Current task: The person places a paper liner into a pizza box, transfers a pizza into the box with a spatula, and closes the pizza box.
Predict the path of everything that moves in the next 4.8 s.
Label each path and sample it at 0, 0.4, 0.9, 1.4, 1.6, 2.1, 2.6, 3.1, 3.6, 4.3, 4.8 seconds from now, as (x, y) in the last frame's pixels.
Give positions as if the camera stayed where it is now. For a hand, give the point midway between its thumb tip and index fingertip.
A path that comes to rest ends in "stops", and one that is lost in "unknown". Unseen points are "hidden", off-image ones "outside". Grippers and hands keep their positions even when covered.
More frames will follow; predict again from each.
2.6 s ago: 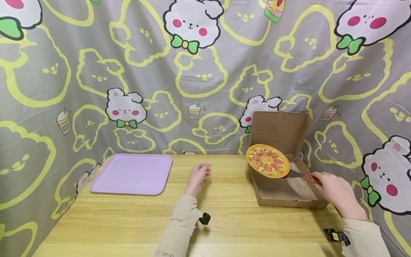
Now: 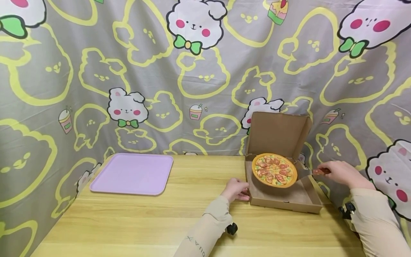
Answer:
toy pizza: (274, 170) (273, 173) (272, 178) (272, 178) (272, 177) (271, 176) (272, 177) (273, 179) stops
metal spatula with wooden handle: (302, 172) (300, 173) (299, 176) (299, 176) (298, 173) (299, 172) (304, 174) (312, 179) (324, 173) (310, 167) (303, 167)
left hand: (249, 188) (249, 188) (249, 187) (249, 187) (249, 187) (249, 187) (249, 187) (249, 187) (250, 187) (247, 186) (231, 183)
right hand: (323, 175) (320, 174) (316, 176) (318, 175) (315, 172) (314, 167) (326, 168) (341, 170) (357, 167) (348, 166) (340, 171)

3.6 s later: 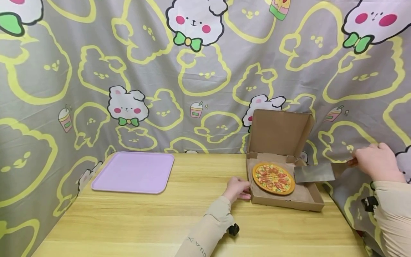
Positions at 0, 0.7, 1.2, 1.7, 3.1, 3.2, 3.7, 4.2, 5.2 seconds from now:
metal spatula with wooden handle: (327, 171) (312, 166) (305, 166) (299, 166) (274, 164) (272, 164) (256, 162) (239, 161) (207, 164)
left hand: (251, 186) (248, 184) (232, 181) (211, 176) (161, 171) (157, 170) (138, 170) (121, 177) (113, 192)
right hand: (360, 165) (351, 165) (343, 170) (336, 172) (307, 169) (304, 168) (285, 166) (266, 164) (234, 166)

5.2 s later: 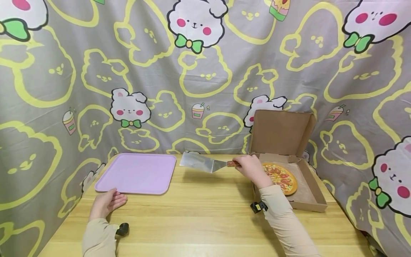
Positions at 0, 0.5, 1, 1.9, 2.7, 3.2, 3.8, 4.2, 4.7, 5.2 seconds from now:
metal spatula with wooden handle: (209, 164) (195, 166) (172, 169) (158, 175) (150, 177) stops
left hand: (117, 193) (117, 193) (117, 194) (117, 194) (118, 194) (118, 194) (121, 190) (124, 181) (135, 170) (151, 166)
right hand: (235, 166) (220, 167) (198, 168) (181, 173) (172, 177) (174, 174) (187, 163) (205, 160) (230, 159) (254, 160)

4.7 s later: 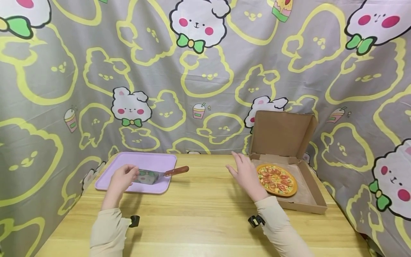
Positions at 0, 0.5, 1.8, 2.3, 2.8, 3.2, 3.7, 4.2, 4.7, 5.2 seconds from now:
left hand: (136, 169) (151, 165) (221, 139) (244, 125) (258, 120) (265, 116) (260, 120) (261, 119) (259, 118) (253, 118)
right hand: (230, 160) (254, 161) (313, 140) (321, 127) (324, 121) (322, 120) (318, 121) (317, 129) (314, 126) (309, 126)

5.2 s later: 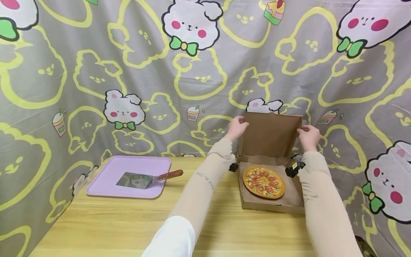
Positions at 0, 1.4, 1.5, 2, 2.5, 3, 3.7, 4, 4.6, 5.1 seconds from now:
toy pizza: (264, 183) (232, 183) (230, 183) (227, 182) (227, 182) (227, 176) (225, 179) stops
cardboard pizza box: (270, 163) (238, 162) (236, 162) (233, 162) (233, 162) (233, 156) (233, 167) (233, 171) stops
left hand: (247, 120) (214, 118) (212, 118) (207, 119) (205, 117) (206, 113) (203, 137) (204, 145) (203, 145) (202, 154)
right hand: (303, 128) (269, 126) (267, 126) (264, 127) (266, 125) (269, 123) (267, 144) (267, 150) (266, 150) (266, 159)

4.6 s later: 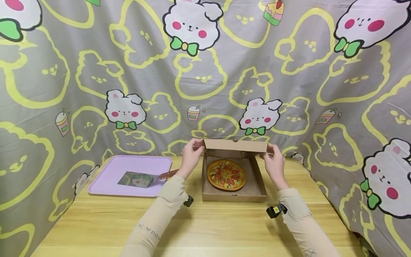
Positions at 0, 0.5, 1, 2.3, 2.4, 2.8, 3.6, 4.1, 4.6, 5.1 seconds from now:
left hand: (204, 144) (203, 152) (202, 164) (201, 176) (201, 177) (201, 180) (200, 183) (204, 188) (203, 185) (203, 185)
right hand: (266, 148) (266, 157) (266, 170) (265, 177) (264, 178) (263, 180) (264, 185) (261, 190) stops

